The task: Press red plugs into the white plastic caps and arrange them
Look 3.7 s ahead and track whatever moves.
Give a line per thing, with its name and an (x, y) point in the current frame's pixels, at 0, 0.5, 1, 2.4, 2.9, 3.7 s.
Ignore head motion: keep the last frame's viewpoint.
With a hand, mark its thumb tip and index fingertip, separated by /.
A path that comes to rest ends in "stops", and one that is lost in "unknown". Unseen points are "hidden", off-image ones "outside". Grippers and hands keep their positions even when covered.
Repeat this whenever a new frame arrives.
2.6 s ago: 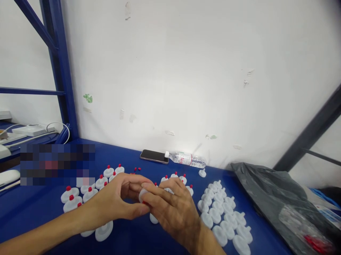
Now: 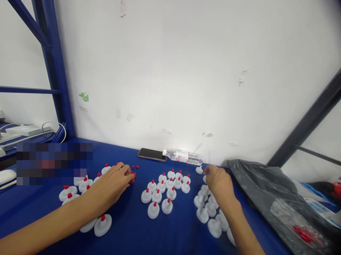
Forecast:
white plastic cap: hidden (195, 168) (173, 173) (155, 184) (146, 192) (151, 187)
small red plug: hidden hidden (146, 177) hidden hidden (149, 190)
left hand: (124, 179)/(130, 183) (128, 178)/(130, 184) (139, 179)/(145, 180) unknown
right hand: (206, 171)/(207, 173) (198, 164)/(193, 162) (165, 173)/(169, 168) (152, 189)/(146, 187) (146, 196)/(137, 202) (151, 188)/(147, 187)

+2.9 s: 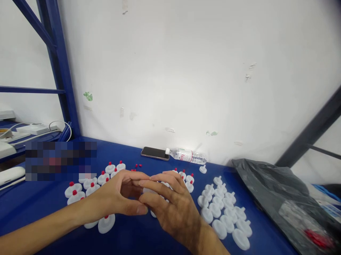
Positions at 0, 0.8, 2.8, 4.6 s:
white plastic cap: (149, 191) (153, 185) (184, 203) (184, 203)
white plastic cap: hidden hidden (191, 168) (151, 193)
small red plug: hidden (152, 188) (186, 197) (186, 197)
left hand: (146, 214)/(154, 195) (146, 190)/(154, 186) unknown
right hand: (148, 195)/(140, 200) (154, 187)/(149, 186) (186, 167)/(188, 167) (150, 199)/(146, 197)

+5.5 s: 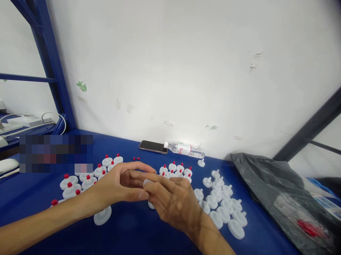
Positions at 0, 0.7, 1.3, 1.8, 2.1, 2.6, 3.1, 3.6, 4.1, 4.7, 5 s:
white plastic cap: (148, 184) (195, 161) (190, 168) stops
white plastic cap: (201, 163) (201, 163) (201, 163) (200, 163) (199, 163) (198, 158) (183, 156) hidden hidden (148, 178) (151, 176)
small red plug: hidden hidden hidden hidden hidden hidden (138, 164) hidden hidden (142, 181) (145, 175)
left hand: (147, 194)/(153, 173) (133, 164)/(134, 167) (138, 172)/(137, 171) (133, 170)/(137, 174) (129, 168)/(135, 170) (131, 169)/(131, 175) (138, 166)/(144, 163) (138, 174)/(148, 175) (138, 177)/(147, 174) (148, 186)/(143, 181) (147, 178)/(147, 178)
right hand: (147, 188)/(144, 190) (199, 160)/(196, 161) (199, 160)/(199, 159) (195, 164)/(197, 163) (196, 161)/(195, 161) (197, 158)/(194, 155) (186, 159)/(179, 154) (157, 179)/(142, 175) (160, 180)/(143, 172) (157, 179)/(143, 172) (160, 176)/(148, 170)

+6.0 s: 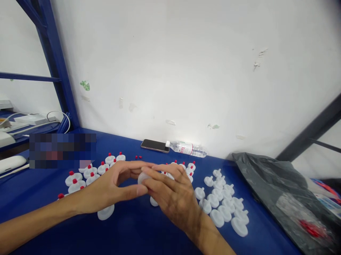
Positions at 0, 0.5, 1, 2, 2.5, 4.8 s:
white plastic cap: (144, 180) (186, 154) (186, 160) stops
white plastic cap: (199, 193) (199, 193) (199, 193) (200, 193) (187, 177) (143, 184)
left hand: (145, 186)/(156, 168) (139, 179)/(147, 177) (138, 184)/(145, 188) (141, 190)/(144, 191) (138, 179)/(142, 180) (148, 199)/(160, 188)
right hand: (148, 183)/(143, 181) (191, 155)/(188, 154) (189, 158)/(186, 158) (199, 190)/(197, 187) (183, 168)/(178, 161) (142, 195)/(136, 197)

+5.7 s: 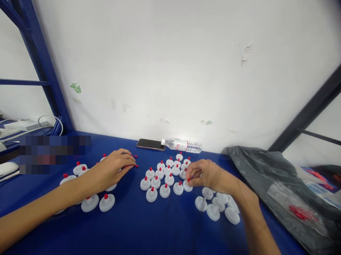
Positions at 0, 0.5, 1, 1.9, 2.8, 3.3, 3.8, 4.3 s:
white plastic cap: (203, 175) (204, 175) (197, 158) (154, 180) (144, 179) (137, 188) (137, 189) hidden
left hand: (131, 164)/(137, 167) (131, 168)/(139, 170) (129, 169)/(139, 173) (134, 182)/(149, 177) (142, 193)/(144, 170) (135, 212)/(150, 183) (136, 212)/(153, 183) (138, 211)/(154, 180)
right hand: (189, 182)/(187, 183) (206, 173)/(208, 171) (198, 156)/(198, 156) (149, 178)/(148, 178) (145, 186)/(138, 183) (132, 195)/(128, 198) (134, 197)/(129, 198) (140, 195)/(125, 197)

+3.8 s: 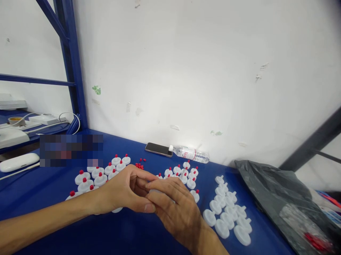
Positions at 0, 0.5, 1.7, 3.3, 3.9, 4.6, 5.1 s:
white plastic cap: (152, 193) hidden hidden (200, 179) stops
white plastic cap: (220, 180) (220, 180) (220, 180) (220, 178) (213, 163) (164, 184) (164, 186)
left hand: (153, 216)/(167, 189) (155, 215)/(168, 186) (149, 212)/(155, 191) (134, 168)/(142, 173) (141, 164)/(149, 165) (149, 188)/(162, 183) (154, 187)/(161, 181)
right hand: (151, 201)/(146, 201) (155, 200)/(143, 199) (149, 198)/(140, 195) (217, 171)/(221, 175) (211, 161)/(211, 163) (160, 184)/(158, 181) (160, 184)/(158, 182)

